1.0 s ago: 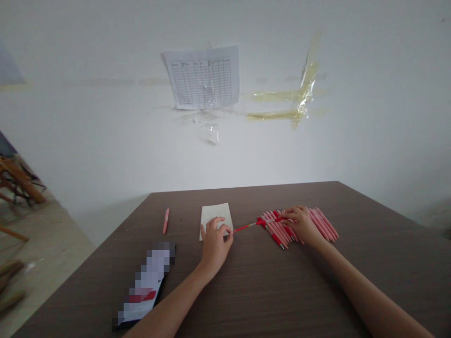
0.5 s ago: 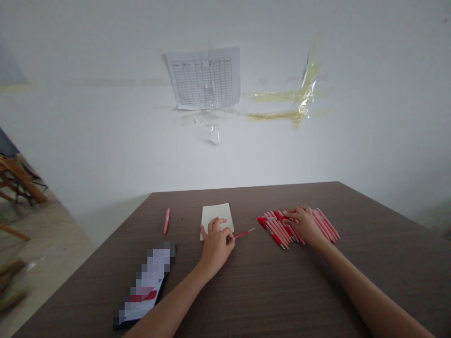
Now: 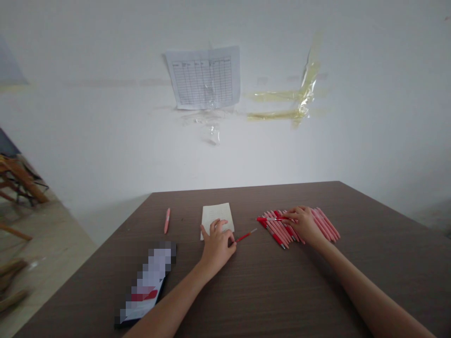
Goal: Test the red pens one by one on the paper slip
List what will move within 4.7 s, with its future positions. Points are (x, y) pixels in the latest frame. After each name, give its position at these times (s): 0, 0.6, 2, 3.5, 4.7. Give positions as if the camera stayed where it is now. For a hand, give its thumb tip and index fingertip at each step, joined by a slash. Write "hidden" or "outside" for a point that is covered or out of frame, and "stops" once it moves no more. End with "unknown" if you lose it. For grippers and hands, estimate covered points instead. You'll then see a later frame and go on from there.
red pen barrel with clear section: (282, 220) (273, 227) (273, 223) (267, 231) (262, 236)
clear pen top with red clip: (270, 220) (258, 231) (256, 226) (249, 236) (244, 236)
left hand: (233, 244)/(232, 244) (240, 243)/(241, 236) (236, 236)/(239, 234) (241, 240)/(242, 235) (238, 236)/(241, 240)
right hand: (283, 218)/(281, 218) (274, 226)/(271, 225) (279, 221)/(276, 221) (272, 230)/(268, 228) (267, 237)/(266, 236)

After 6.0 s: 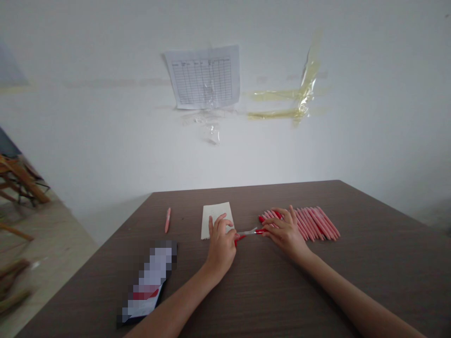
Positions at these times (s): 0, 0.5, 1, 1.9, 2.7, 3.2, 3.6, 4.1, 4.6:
left hand: (233, 232)/(237, 239) (234, 232)/(238, 239) (240, 231)/(243, 231) (236, 228)/(238, 230) (240, 234)/(242, 234) stops

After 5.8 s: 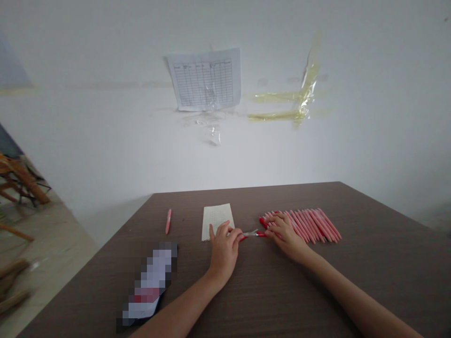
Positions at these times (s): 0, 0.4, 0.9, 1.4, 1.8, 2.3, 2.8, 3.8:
red pen barrel with clear section: (259, 235) (259, 233) (259, 233) (259, 231) (262, 228) (265, 223) (265, 225) (262, 238)
clear pen top with red clip: (245, 234) (244, 234) (244, 233) (244, 233) (244, 232) (249, 247) (247, 245) (250, 251)
left hand: (239, 235)/(243, 235) (239, 234)/(242, 235) (239, 234)/(242, 234) (239, 234)/(242, 234) (239, 234)/(242, 233) (247, 247)/(248, 247) (246, 247)/(244, 246) (249, 246)/(250, 244)
right hand: (266, 233)/(264, 233) (266, 232)/(264, 231) (267, 231)/(264, 231) (266, 232)/(264, 231) (270, 228)/(267, 227) (274, 223)/(271, 223) (273, 225)/(271, 224) (268, 237)/(266, 234)

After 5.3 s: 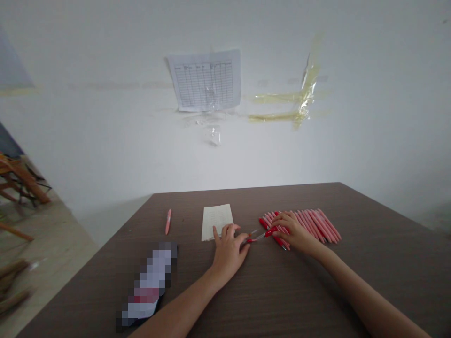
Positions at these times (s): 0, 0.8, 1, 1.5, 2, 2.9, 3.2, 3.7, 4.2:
left hand: (246, 245)/(249, 238) (247, 246)/(250, 243) (249, 246)/(250, 244) (248, 245)/(248, 245) (250, 247)/(250, 248) (249, 248)/(250, 247) (250, 250)/(251, 249) (249, 248)/(250, 244) (221, 227)/(221, 219)
right hand: (272, 232)/(270, 229) (270, 234)/(273, 233) (267, 240)/(270, 237) (267, 238)/(269, 236) (260, 248)/(257, 245) (264, 241)/(266, 242) (264, 243)/(265, 243) (264, 242)/(265, 243) (277, 224)/(273, 220)

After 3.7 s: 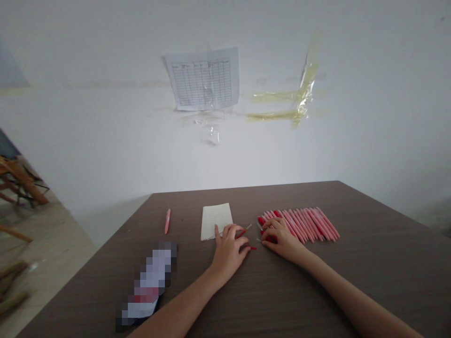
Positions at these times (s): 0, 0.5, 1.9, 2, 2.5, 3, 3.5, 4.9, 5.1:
small red pen plunger: (252, 248) (252, 248) (252, 248) (252, 248) (251, 247) (251, 242) (250, 240) (246, 236) (246, 234)
left hand: (248, 247)/(249, 244) (220, 226)/(220, 218) (225, 228)/(226, 218) (233, 230)/(235, 221) (248, 247)/(249, 246) (246, 242)/(248, 243) (245, 242)/(247, 242) (242, 237)/(244, 237) (242, 237)/(243, 237)
right hand: (263, 242)/(264, 242) (276, 223)/(272, 219) (274, 225)/(270, 218) (269, 230)/(265, 225) (262, 244)/(260, 241) (262, 242)/(261, 243) (260, 239)/(258, 239) (266, 236)/(269, 234) (266, 239)/(270, 237)

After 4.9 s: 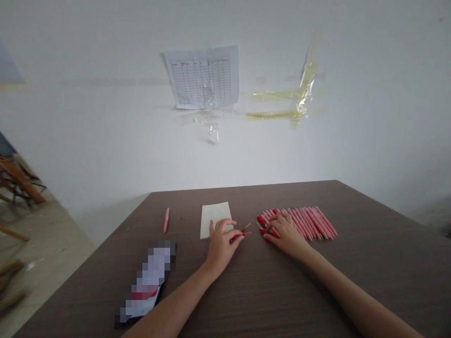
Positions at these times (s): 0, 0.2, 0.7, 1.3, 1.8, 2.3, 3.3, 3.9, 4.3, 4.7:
small red pen plunger: (245, 234) (245, 232) (244, 231) (243, 230) (245, 232) (247, 234) (237, 235) (233, 237) stops

